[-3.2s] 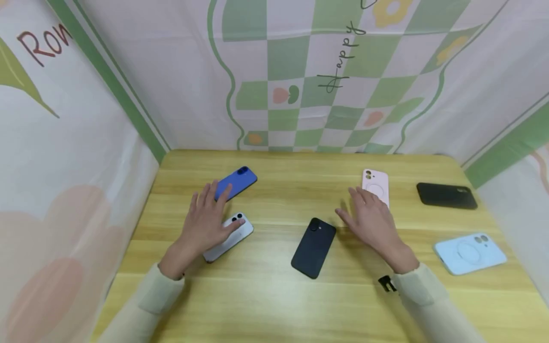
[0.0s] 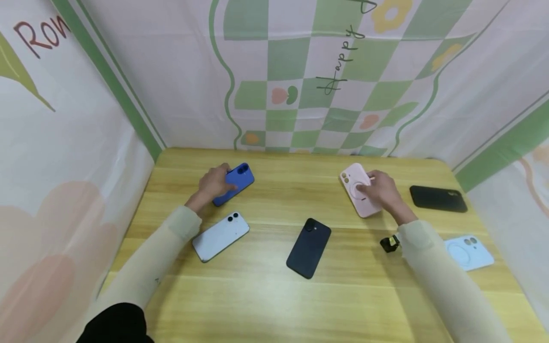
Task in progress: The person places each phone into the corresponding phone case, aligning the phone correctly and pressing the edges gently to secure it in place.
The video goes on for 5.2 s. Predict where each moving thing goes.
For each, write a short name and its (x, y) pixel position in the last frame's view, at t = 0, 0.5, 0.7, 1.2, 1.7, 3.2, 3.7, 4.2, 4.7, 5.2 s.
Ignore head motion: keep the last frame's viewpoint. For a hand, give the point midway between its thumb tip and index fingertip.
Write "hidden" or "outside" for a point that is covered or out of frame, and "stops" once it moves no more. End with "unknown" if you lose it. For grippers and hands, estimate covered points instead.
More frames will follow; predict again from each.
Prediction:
blue phone: (232, 185) (234, 182) (240, 181) (259, 189) (273, 196) (288, 201) (288, 201) (287, 205) (292, 211) (292, 212)
pink phone case: (360, 190) (359, 186) (356, 184) (343, 179) (324, 176) (288, 191) (286, 193) (285, 199) (292, 206) (293, 210)
left hand: (245, 180) (247, 176) (252, 174) (270, 177) (284, 183) (297, 182) (295, 182) (297, 188) (305, 195) (307, 198)
right hand: (373, 183) (370, 182) (367, 179) (352, 173) (335, 171) (300, 181) (303, 180) (313, 171) (309, 174) (307, 180)

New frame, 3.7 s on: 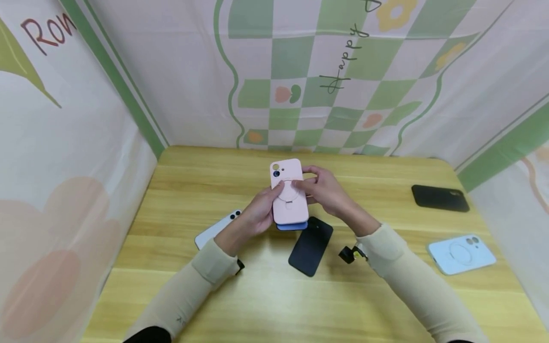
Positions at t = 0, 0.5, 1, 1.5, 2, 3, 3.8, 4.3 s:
blue phone: (291, 199) (290, 203) (295, 209) (295, 210) hidden hidden hidden hidden
pink phone case: (289, 191) (288, 197) (295, 205) (296, 209) stops
left hand: (297, 181) (300, 187) (308, 193) (310, 196) (310, 200) (305, 197) (306, 198) (303, 203)
right hand: (306, 179) (316, 169) (312, 172) (310, 178) (311, 181) stops

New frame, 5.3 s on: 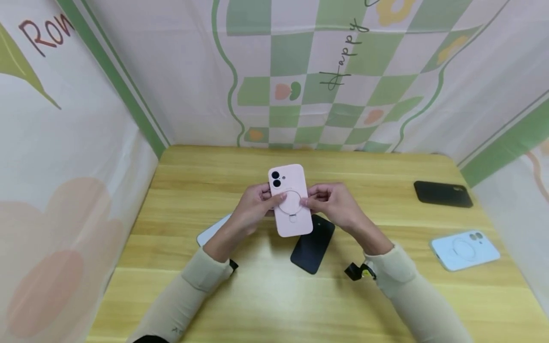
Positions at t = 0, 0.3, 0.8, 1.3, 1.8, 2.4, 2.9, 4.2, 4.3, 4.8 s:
pink phone case: (290, 200) (291, 209) (294, 219) (292, 204) (290, 200) (293, 204) (293, 203) (286, 199) stops
left hand: (298, 193) (295, 190) (299, 200) (290, 185) (285, 182) (286, 185) stops
right hand: (313, 201) (313, 208) (312, 215) (319, 199) (326, 195) (330, 198) (329, 196) (323, 209) stops

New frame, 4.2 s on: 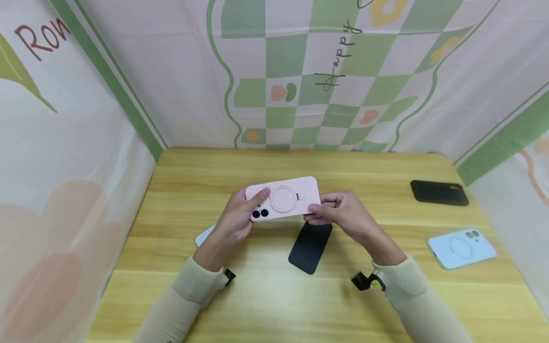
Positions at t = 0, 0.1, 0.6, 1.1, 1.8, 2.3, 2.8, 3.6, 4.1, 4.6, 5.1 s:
pink phone case: (283, 199) (283, 199) (284, 200) (284, 190) (282, 197) (278, 197) (274, 181) (272, 185) stops
right hand: (319, 209) (320, 209) (320, 210) (319, 201) (312, 195) (299, 195) (295, 185) (291, 191) (294, 197) stops

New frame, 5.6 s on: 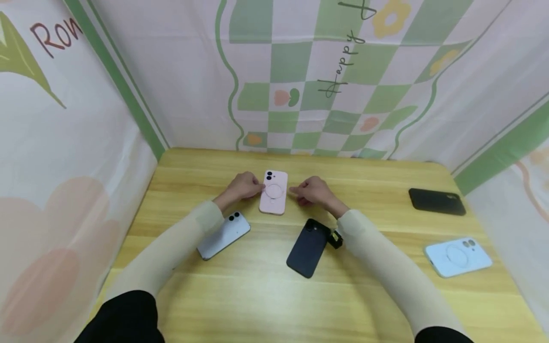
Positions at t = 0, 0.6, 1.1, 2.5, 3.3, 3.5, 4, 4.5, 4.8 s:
light blue phone case: (458, 257) (458, 257) (458, 257) (456, 257) (450, 243) (449, 239) (447, 235) (432, 229) (406, 220)
left hand: (272, 189) (257, 191) (246, 204) (236, 234) (237, 234) (238, 233) (240, 230) (242, 230) (246, 226)
right hand: (305, 192) (361, 186) (415, 206) (461, 251) (462, 244) (463, 242) (465, 237) (449, 228) (414, 222)

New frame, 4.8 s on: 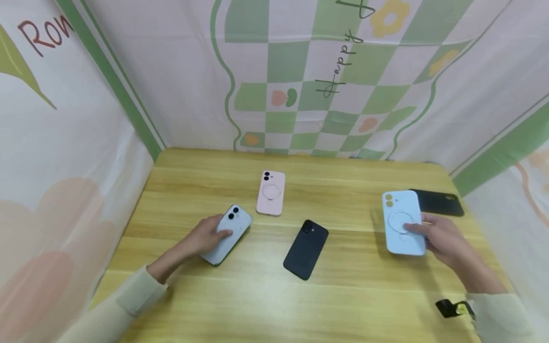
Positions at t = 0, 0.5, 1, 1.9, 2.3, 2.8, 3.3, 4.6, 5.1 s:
white phone: (226, 234) (234, 220) (255, 219) (273, 222) hidden hidden hidden hidden hidden
light blue phone case: (404, 222) (357, 218) (326, 216) (290, 215) (281, 219) (279, 221) (276, 222) (280, 233) (281, 235)
left hand: (243, 228) (248, 209) (269, 204) (284, 199) (288, 199) (287, 201) (287, 204) (293, 213) (295, 215)
right hand: (412, 224) (366, 218) (337, 217) (302, 215) (294, 217) (293, 220) (307, 204) stops

